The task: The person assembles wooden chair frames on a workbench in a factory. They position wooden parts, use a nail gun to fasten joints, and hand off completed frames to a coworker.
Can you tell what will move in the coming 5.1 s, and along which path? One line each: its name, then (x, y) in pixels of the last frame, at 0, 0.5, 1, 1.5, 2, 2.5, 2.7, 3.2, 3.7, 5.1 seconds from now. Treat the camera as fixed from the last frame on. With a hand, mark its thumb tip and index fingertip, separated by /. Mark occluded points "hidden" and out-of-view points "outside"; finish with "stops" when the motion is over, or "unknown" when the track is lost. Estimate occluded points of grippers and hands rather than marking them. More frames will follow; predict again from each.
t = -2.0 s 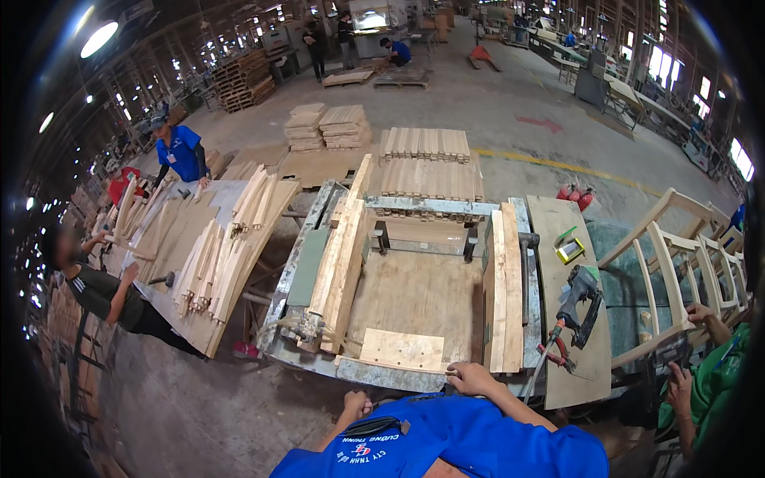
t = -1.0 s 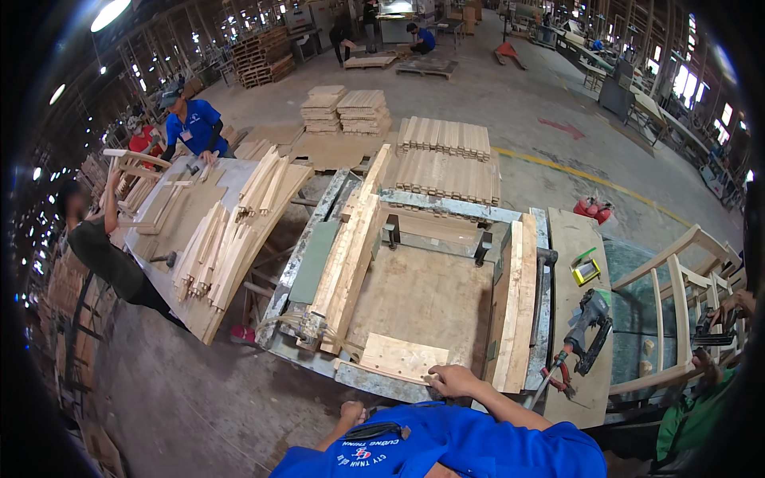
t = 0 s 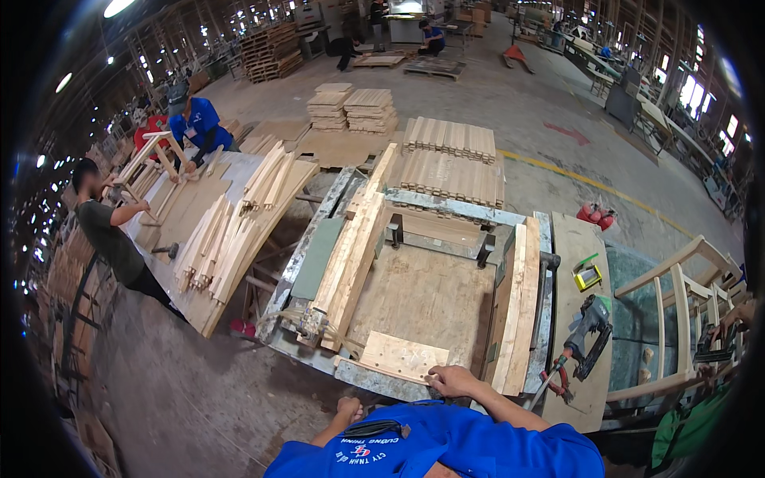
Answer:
left hand: (359, 398)/(362, 398) (359, 398)/(365, 398) (361, 398)/(365, 398) (361, 397)/(366, 398) (362, 397)/(366, 400) (361, 398)/(365, 401) (360, 398)/(365, 402) (362, 398)/(365, 401) (362, 399)/(365, 401) (341, 404)/(345, 412)
right hand: (428, 381)/(430, 374) (429, 382)/(431, 374) (430, 383)/(432, 375) (431, 384)/(433, 375) (431, 383)/(433, 374) (430, 382)/(433, 374) (430, 382)/(432, 374) (431, 383)/(432, 373) (430, 383)/(432, 374) (402, 390)/(402, 379)

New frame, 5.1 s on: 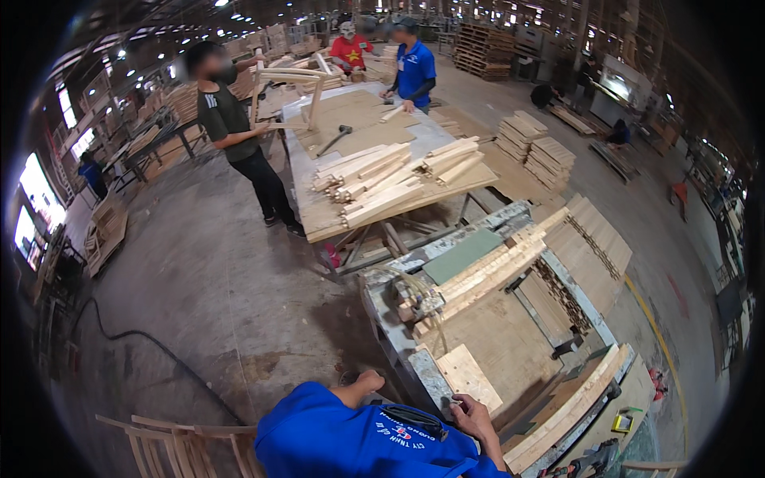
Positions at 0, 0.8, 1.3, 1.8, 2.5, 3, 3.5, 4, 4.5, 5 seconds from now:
wooden chair frame: (290, 93) (290, 93) (200, 150) (276, 177) (587, 364) (606, 351) (579, 325) (554, 329) (551, 327) (532, 335)
left hand: (384, 380)/(380, 389) (266, 374)/(267, 380) (259, 417)/(257, 415) (245, 199)/(251, 187) (524, 254)/(514, 231) (552, 274)/(552, 256) (532, 268)/(531, 262) (520, 282)/(521, 276) (534, 267)/(532, 260) (489, 345)/(470, 344)
right hand: (450, 407)/(454, 398) (247, 116)/(256, 124) (228, 125)/(250, 112) (368, 134)/(433, 79) unknown

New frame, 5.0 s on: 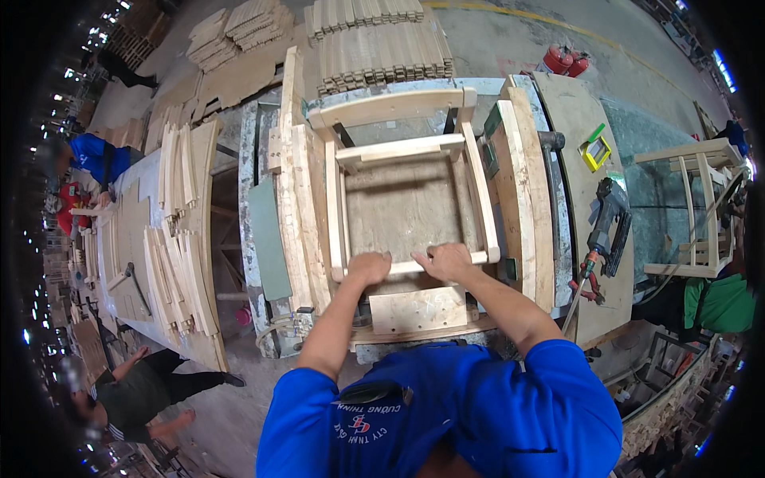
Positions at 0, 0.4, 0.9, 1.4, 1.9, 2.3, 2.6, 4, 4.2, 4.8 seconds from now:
wooden chair frame: (409, 191) (411, 208) (410, 209) (409, 209) (408, 212) (411, 206) (410, 202) (400, 207) (403, 210) (417, 201)
black hammer: (553, 167) (553, 167) (553, 167) (553, 167) (553, 167) (553, 167) (553, 167) (333, 65) (338, 50) (547, 107)
left hand: (390, 254)/(378, 266) (390, 272)/(384, 284) (363, 271)/(359, 261) (291, 330)/(269, 316) (291, 328)/(274, 317) (295, 313)/(278, 303) (379, 266)/(372, 254) (402, 258)/(398, 262) (399, 259)/(396, 263) (399, 257)/(393, 258)
right hand: (416, 257)/(435, 263) (413, 266)/(425, 274) (417, 260)/(426, 271) (416, 260)/(425, 269) (417, 262)/(426, 271) (417, 259)/(420, 260) (524, 187)/(527, 185) (344, 45)/(347, 76) (327, 0)/(329, 32) (541, 140)/(534, 141)

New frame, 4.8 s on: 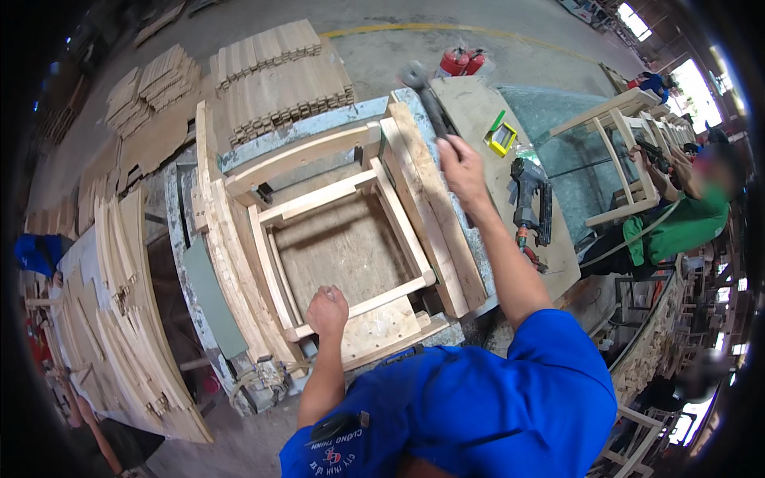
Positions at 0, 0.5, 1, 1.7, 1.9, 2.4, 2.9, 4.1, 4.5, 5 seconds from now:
black hammer: (433, 110) (451, 175) (445, 168) stops
gray pneumatic nail gun: (531, 197) (531, 197) (523, 188) (423, 239) (401, 257) (394, 258) (394, 258) (381, 175) (383, 167) (372, 172)
left hand: (333, 290)/(327, 293) (331, 294)/(325, 295) (329, 293)/(323, 294) (441, 277)/(445, 269) (438, 274)/(445, 271) (430, 262)/(445, 260) (433, 262)/(451, 259) (392, 201)/(392, 196) (372, 189)/(362, 170) (357, 193)/(348, 181)
right hand: (433, 143)/(427, 145) (459, 195)/(462, 185) (513, 193)/(529, 186) (424, 237)/(433, 244) (389, 241)/(402, 261) (381, 246)/(399, 260) (382, 249)/(400, 262) (380, 184)/(383, 186) (383, 180)/(387, 171) (366, 194)/(371, 184)

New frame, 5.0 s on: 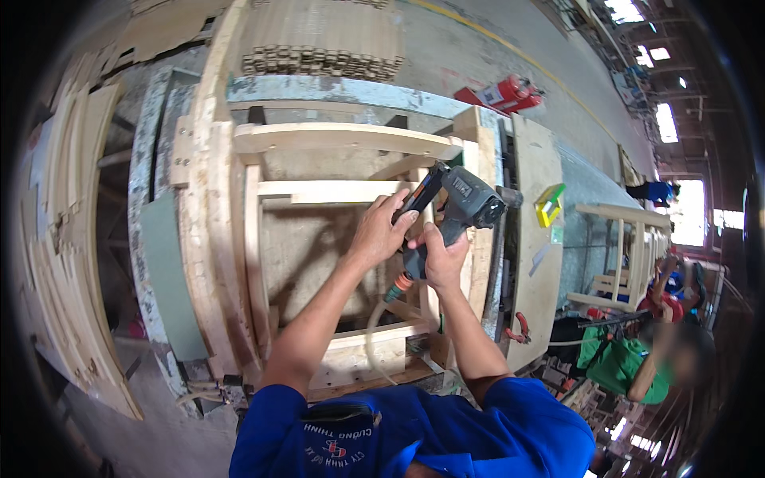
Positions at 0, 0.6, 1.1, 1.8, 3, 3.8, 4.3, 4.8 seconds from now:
gray pneumatic nail gun: (452, 209) (285, 188) (306, 192) (350, 259) (338, 327) (541, 296) (536, 298) (535, 307)
left hand: (412, 214)/(402, 189) (232, 207)/(249, 184) (289, 220)/(295, 212) (325, 292)/(337, 291) (321, 364)/(336, 362) (210, 386)/(197, 380) (207, 384)/(195, 378) (245, 343)/(229, 332)
right hand: (426, 225)/(434, 212) (316, 213)/(294, 179) (300, 214)/(302, 206) (365, 219)/(335, 255) (346, 288)/(331, 321) (534, 306)/(552, 292) (528, 304)/(550, 289) (449, 311)/(458, 288)

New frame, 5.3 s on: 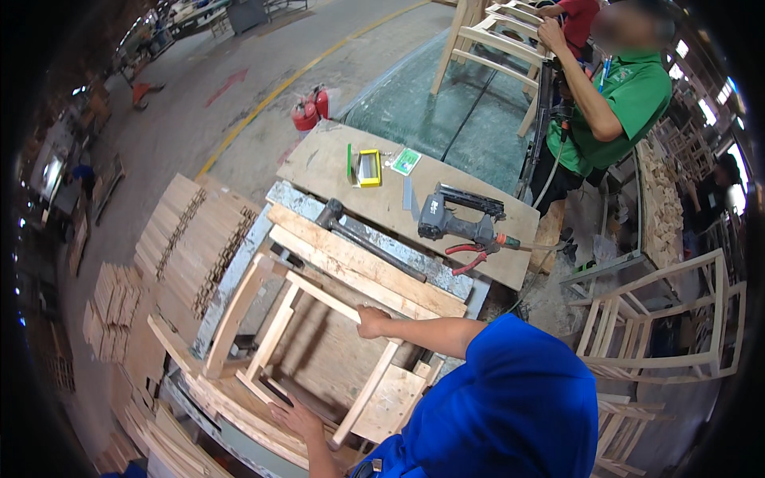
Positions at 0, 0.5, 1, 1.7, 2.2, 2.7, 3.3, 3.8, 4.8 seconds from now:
wooden chair frame: (311, 347) (301, 358) (253, 397) outside outside outside outside outside outside
left hand: (301, 406)/(282, 390) (291, 424)/(263, 406) outside unknown
right hand: (359, 328)/(359, 309) (371, 323)/(365, 317) (396, 297)/(379, 274) outside outside outside outside outside outside

